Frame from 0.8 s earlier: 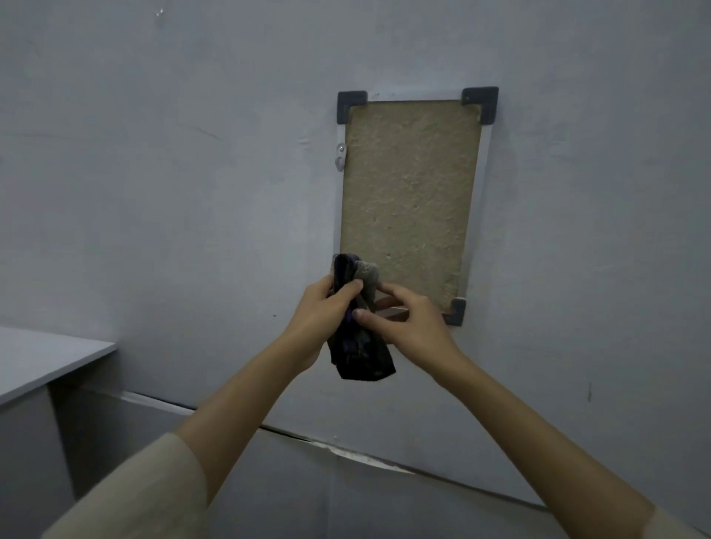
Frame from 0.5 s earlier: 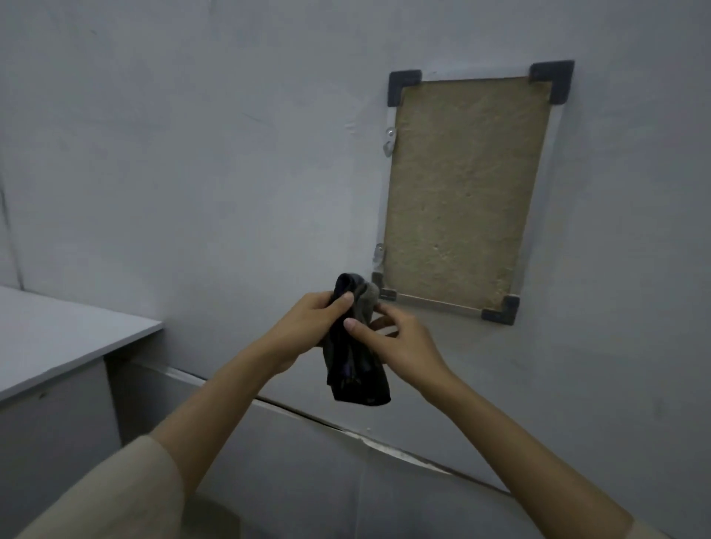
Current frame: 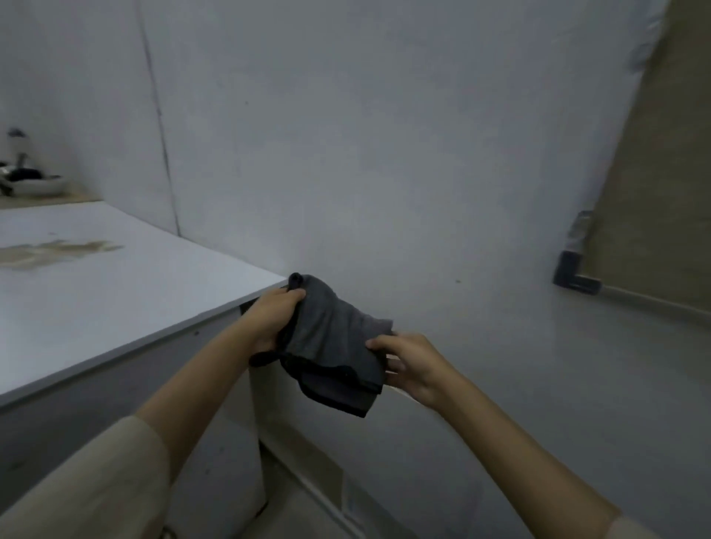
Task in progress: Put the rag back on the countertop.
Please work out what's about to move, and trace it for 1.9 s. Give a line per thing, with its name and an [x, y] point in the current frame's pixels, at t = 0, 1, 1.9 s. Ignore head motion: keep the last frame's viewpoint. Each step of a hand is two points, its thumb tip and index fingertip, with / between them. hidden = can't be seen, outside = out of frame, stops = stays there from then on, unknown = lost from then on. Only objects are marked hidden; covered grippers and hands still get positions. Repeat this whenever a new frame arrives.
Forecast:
dark gray rag: [331, 345] [236, 287] [227, 277]
left hand: [304, 290]/[312, 296] [196, 276]/[204, 280] [216, 277]/[209, 280]
right hand: [365, 347]/[362, 339] [264, 277]/[255, 264] [243, 292]/[243, 276]

